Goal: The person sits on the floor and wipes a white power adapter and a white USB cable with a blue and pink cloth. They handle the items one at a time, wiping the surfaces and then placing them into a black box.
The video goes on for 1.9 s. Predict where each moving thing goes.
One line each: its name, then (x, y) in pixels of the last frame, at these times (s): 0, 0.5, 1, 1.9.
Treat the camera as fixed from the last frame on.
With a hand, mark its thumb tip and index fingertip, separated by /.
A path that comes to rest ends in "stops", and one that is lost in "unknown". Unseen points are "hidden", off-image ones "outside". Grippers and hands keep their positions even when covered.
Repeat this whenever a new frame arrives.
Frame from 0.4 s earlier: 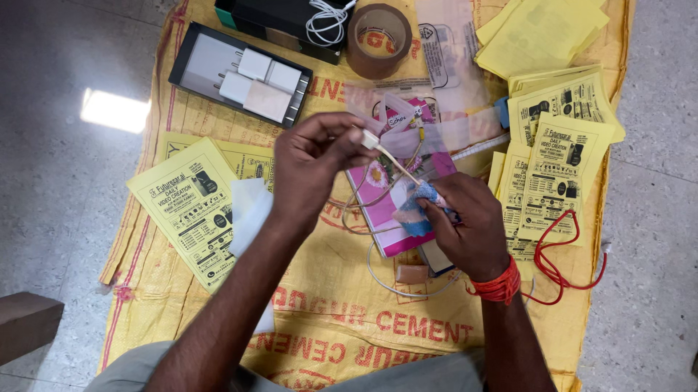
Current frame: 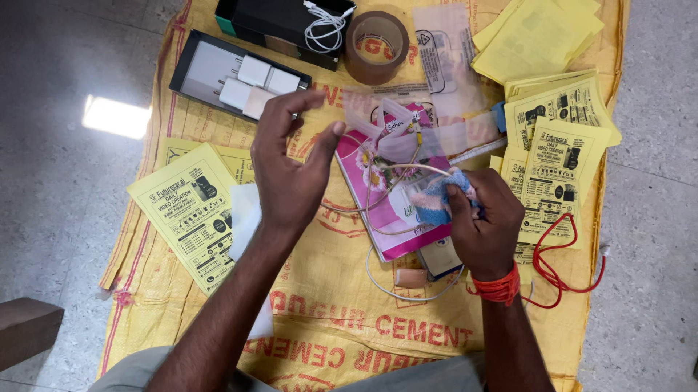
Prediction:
white USB cable: (401, 191) (399, 197) (432, 137) (375, 150)
blue and pink cloth: (443, 196) (420, 208) (465, 190) (443, 188)
left hand: (339, 126)/(319, 102) (385, 199)/(390, 189) (335, 122)/(346, 111) (314, 115)/(314, 105)
right hand: (450, 184)/(453, 176) (424, 206)/(427, 191) (476, 182)/(477, 173) (449, 185)/(451, 171)

